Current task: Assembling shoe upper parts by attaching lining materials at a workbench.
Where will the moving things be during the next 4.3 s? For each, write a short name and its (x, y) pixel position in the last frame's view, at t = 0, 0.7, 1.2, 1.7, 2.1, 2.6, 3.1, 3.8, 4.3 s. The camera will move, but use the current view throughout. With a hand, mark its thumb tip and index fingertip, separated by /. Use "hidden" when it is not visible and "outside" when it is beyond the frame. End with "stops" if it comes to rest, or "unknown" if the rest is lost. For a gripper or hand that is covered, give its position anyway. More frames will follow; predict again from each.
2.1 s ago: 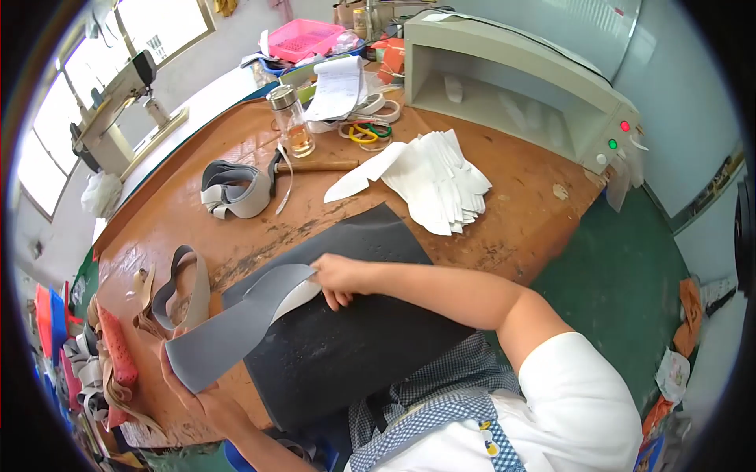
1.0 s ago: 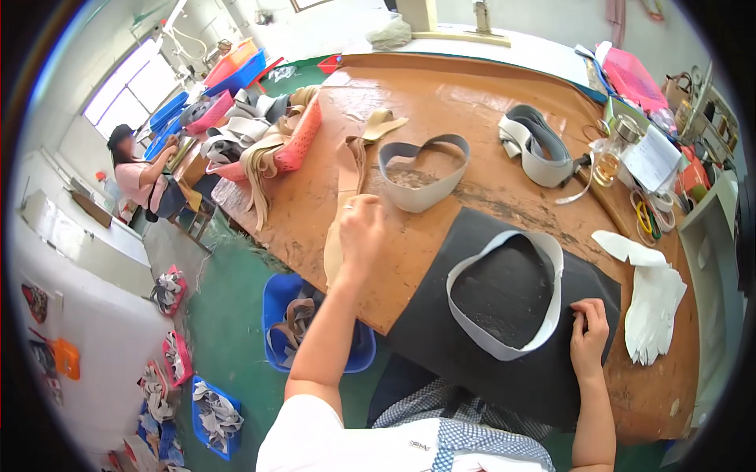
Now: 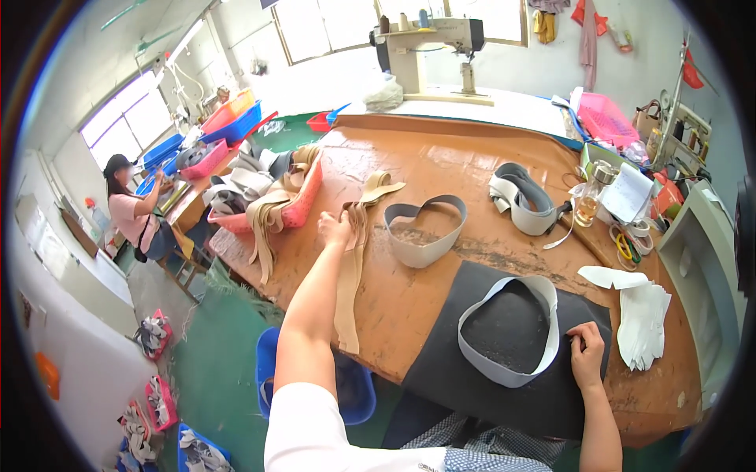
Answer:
gray shoe upper loop: (509, 330) (509, 330) (509, 330) (509, 330) (509, 330) (510, 327) (526, 346) (516, 353) (517, 353)
beige lining strip: (353, 242) (388, 211) (448, 364) (454, 378) (496, 402) (585, 435) (534, 354) (517, 355) (518, 355)
left hand: (348, 215)/(331, 215) (375, 204)/(347, 182) (425, 369)/(398, 328) (417, 373)/(420, 376) (472, 420)/(472, 409) (502, 381)/(509, 369) (505, 391)/(514, 380) (509, 389)/(512, 370) (509, 386)/(510, 370)
right hand: (578, 335)/(573, 335) (582, 328)/(576, 326) (449, 334)/(428, 329) (460, 373)/(441, 375) (515, 414)/(476, 430) (593, 442)/(583, 431) (535, 359)/(523, 350) (526, 384)/(514, 369) (525, 385)/(514, 369)

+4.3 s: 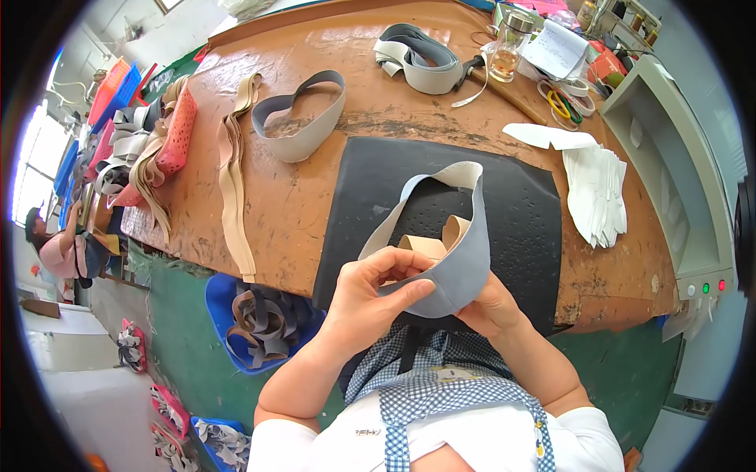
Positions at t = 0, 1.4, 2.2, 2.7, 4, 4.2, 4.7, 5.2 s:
gray shoe upper loop: (435, 240) (416, 232) (409, 244) (399, 251) (383, 266) (385, 266) (377, 276) (384, 278)
beige lining strip: (437, 242) (435, 235) (358, 262) (342, 273) (328, 299) (327, 299) (319, 323) (325, 326)
left hand: (431, 288)/(429, 265) (407, 293)/(401, 287) (403, 295)/(404, 269) (402, 291)/(400, 278) (414, 285)/(412, 277) (414, 286)/(413, 281) (407, 291)/(404, 283) (407, 288)/(405, 284)
right hand: (457, 281)/(439, 259) (449, 256)/(447, 235) (449, 253)/(449, 229) (440, 259)/(437, 228) (425, 262)/(425, 233) (426, 261)/(428, 232) (421, 270)/(427, 253) (419, 275)/(430, 262)

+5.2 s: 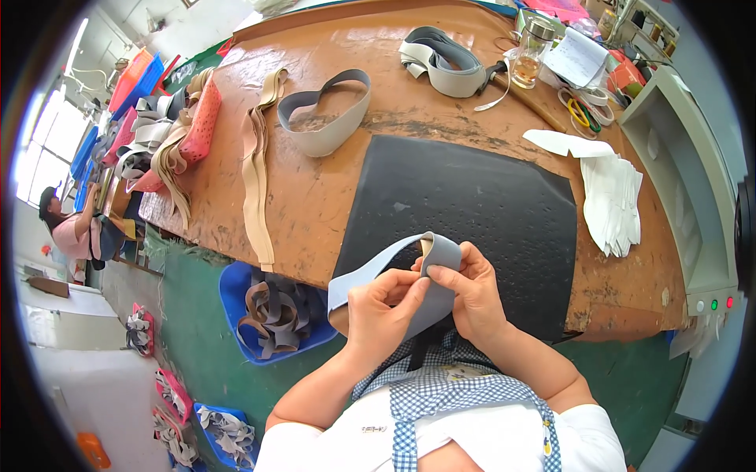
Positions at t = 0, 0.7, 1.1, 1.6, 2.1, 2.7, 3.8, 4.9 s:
gray shoe upper loop: (402, 271) (396, 277) (393, 278) (416, 204) (409, 184) (423, 211) (411, 224) (408, 217)
beige lining strip: (340, 316) (341, 318) (341, 319) (427, 284) (387, 196) (466, 203) (434, 207) (446, 212)
left hand: (423, 283)/(421, 280) (420, 285)/(419, 280) (416, 299)/(414, 296) (320, 200)/(320, 174) (342, 164)/(341, 168) (378, 231)/(406, 219) (400, 276)/(399, 245) (408, 266)/(405, 251)
right hand: (436, 270)/(446, 259) (430, 268)/(436, 260) (424, 261)/(432, 245) (490, 109)/(471, 93) (424, 259)/(427, 240) (461, 269)/(463, 267) (430, 295)/(444, 281) (428, 290)/(436, 284)

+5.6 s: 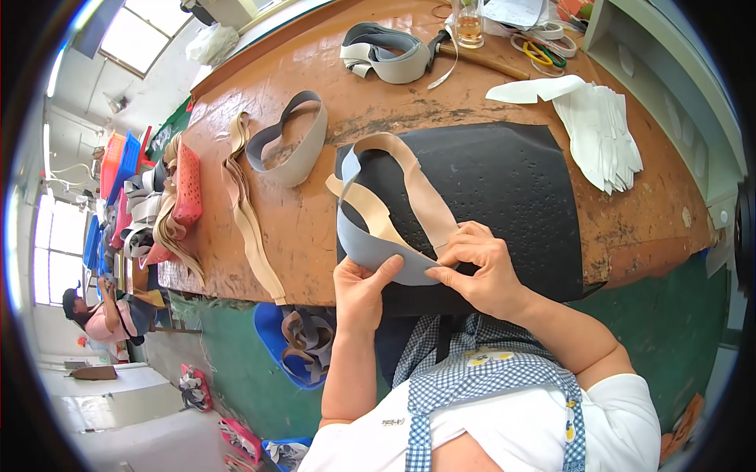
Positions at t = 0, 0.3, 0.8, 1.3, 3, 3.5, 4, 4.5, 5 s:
gray shoe upper loop: (390, 217) (401, 216) (410, 217) (412, 218) (402, 232) stops
left hand: (399, 262)/(390, 248) (417, 268)/(406, 250) (404, 259)/(401, 245) (417, 264)/(410, 249) (392, 258)/(391, 252) (393, 259)/(393, 250) (399, 260)/(398, 248) (394, 260)/(395, 240) (397, 254)/(389, 239)
right hand: (433, 275)/(441, 273) (433, 261)/(437, 255) (443, 260)/(443, 258) (439, 261)/(443, 256) (417, 269)/(417, 261) (416, 266)/(415, 260) (412, 247)/(413, 252) (407, 234)/(403, 249) (396, 240)/(398, 248)

